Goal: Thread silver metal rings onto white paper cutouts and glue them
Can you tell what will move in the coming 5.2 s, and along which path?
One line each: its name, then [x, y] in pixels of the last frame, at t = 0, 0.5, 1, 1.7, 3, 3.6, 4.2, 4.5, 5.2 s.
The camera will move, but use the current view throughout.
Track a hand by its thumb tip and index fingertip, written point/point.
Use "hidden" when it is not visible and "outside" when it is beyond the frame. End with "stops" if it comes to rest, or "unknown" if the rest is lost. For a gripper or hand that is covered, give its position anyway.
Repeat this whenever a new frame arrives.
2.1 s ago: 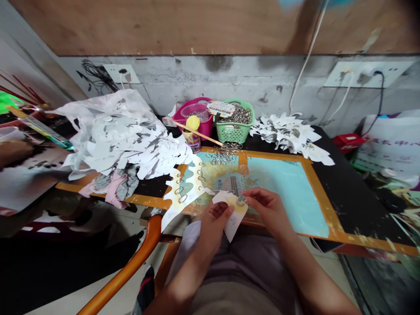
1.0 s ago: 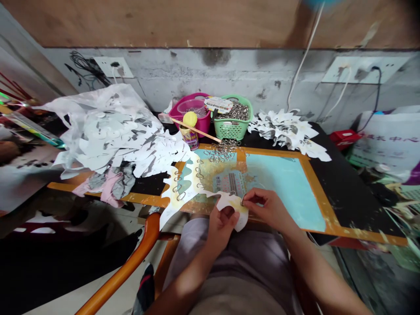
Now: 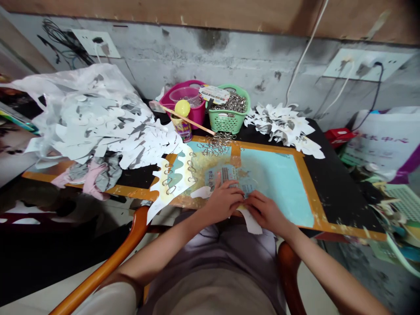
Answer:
right hand: [249, 206]/[243, 207] [247, 203]/[245, 208] [257, 200]/[246, 196] [246, 201]/[242, 202] [250, 208]/[247, 206] [252, 207]/[246, 209] [265, 204]/[253, 203] [259, 211]/[249, 199] [257, 214]/[251, 197]

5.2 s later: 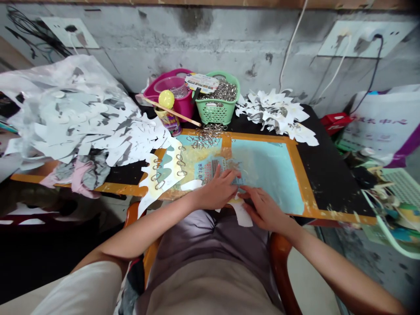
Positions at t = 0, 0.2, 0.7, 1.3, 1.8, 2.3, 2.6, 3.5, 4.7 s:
white toothed paper cutout with metal rings: [236, 202] [234, 202] [232, 202] [231, 202] [234, 204] [233, 206] [231, 203] [232, 204] [221, 197]
left hand: [235, 193]/[235, 194] [226, 197]/[230, 196] [233, 194]/[233, 196] [226, 199]/[236, 189] [228, 198]/[233, 198] [227, 200]/[232, 199] [224, 198]/[233, 190] [227, 202]/[234, 198] [214, 215]/[214, 202]
right hand: [245, 205]/[238, 188] [244, 207]/[236, 198] [244, 209]/[235, 202] [244, 209]/[231, 199] [243, 208]/[238, 199] [241, 211]/[233, 203] [242, 211]/[232, 204] [242, 204]/[235, 202] [236, 190]/[241, 193]

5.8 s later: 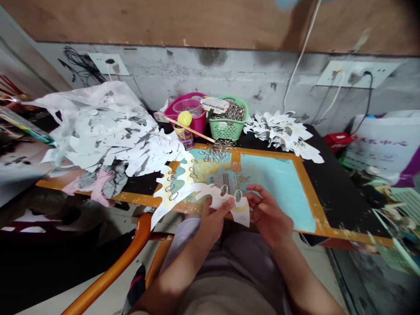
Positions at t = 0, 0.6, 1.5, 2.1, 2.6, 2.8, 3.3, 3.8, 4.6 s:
white toothed paper cutout with metal rings: [226, 202] [232, 207] [230, 208] [232, 207] [235, 204] [235, 200] [235, 195] [234, 195] [234, 205]
left hand: [235, 200]/[226, 197] [232, 206]/[232, 204] [233, 214]/[228, 208] [227, 214]/[227, 216] [235, 212]/[235, 209] [233, 211]/[232, 203] [235, 206]/[233, 202] [231, 204]/[233, 206] [241, 210]/[234, 218]
right hand: [258, 204]/[249, 189] [241, 199]/[244, 206] [244, 199]/[245, 202] [240, 202]/[241, 209] [242, 200]/[243, 207] [243, 200]/[242, 201] [242, 199]/[239, 201] [240, 199]/[237, 206] [243, 206]/[240, 205]

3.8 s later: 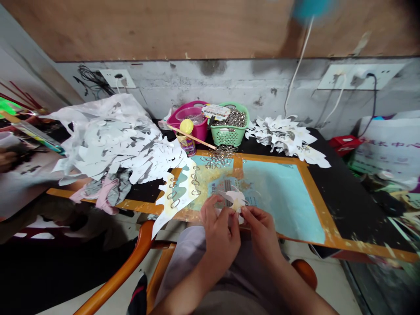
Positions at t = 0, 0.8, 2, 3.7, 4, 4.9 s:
white toothed paper cutout with metal rings: [236, 202] [235, 214] [226, 214] [229, 219] stops
left hand: [233, 211]/[236, 214] [243, 218]/[236, 227] [223, 210]/[228, 210] [226, 216]/[225, 212] [237, 212]/[230, 211] [233, 207]/[229, 208]
right hand: [242, 207]/[239, 214] [245, 214]/[243, 212] [237, 215]/[240, 226] [242, 219]/[249, 228] [240, 222]/[247, 230] [241, 220]/[238, 225]

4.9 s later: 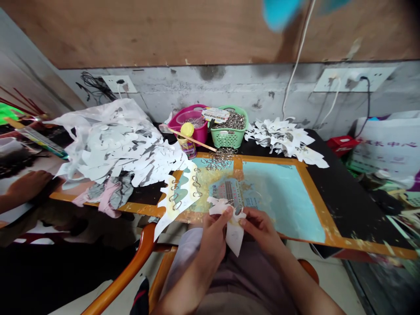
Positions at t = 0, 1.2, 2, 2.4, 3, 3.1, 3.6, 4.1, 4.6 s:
white toothed paper cutout with metal rings: [231, 222] [236, 221] [233, 216] [235, 216] [233, 217] [233, 218] [229, 214] [220, 214] [221, 212]
left hand: [234, 208]/[230, 209] [225, 209]/[229, 212] [229, 207]/[230, 212] [229, 208]/[229, 214] [237, 212]/[231, 211] [235, 211]/[232, 211] [232, 208]/[229, 209] [227, 209]/[223, 209] [229, 212]/[224, 206]
right hand: [242, 221]/[239, 226] [244, 215]/[246, 221] [245, 213]/[245, 216] [252, 211]/[243, 212] [245, 214]/[245, 222] [252, 213]/[245, 221] [252, 208]/[245, 211] [363, 237]/[373, 212] [356, 231]/[371, 215]

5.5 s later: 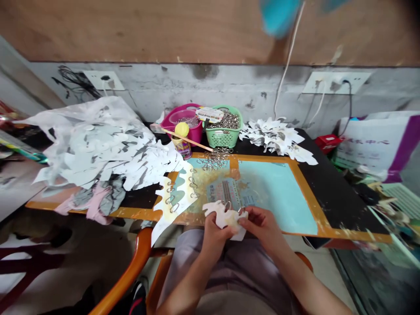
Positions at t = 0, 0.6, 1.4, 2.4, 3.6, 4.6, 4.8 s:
white toothed paper cutout with metal rings: [226, 218] [227, 218] [227, 210] [230, 214] [227, 212] [233, 233] [232, 222]
left hand: [237, 222]/[230, 213] [232, 213]/[227, 231] [233, 212]/[229, 213] [236, 215]/[227, 214] [224, 204]/[225, 212] unknown
right hand: [238, 220]/[237, 217] [235, 216]/[231, 216] [241, 215]/[230, 205] [240, 212]/[237, 214] [233, 207]/[234, 211] [238, 225]/[239, 234] [238, 213]/[238, 224]

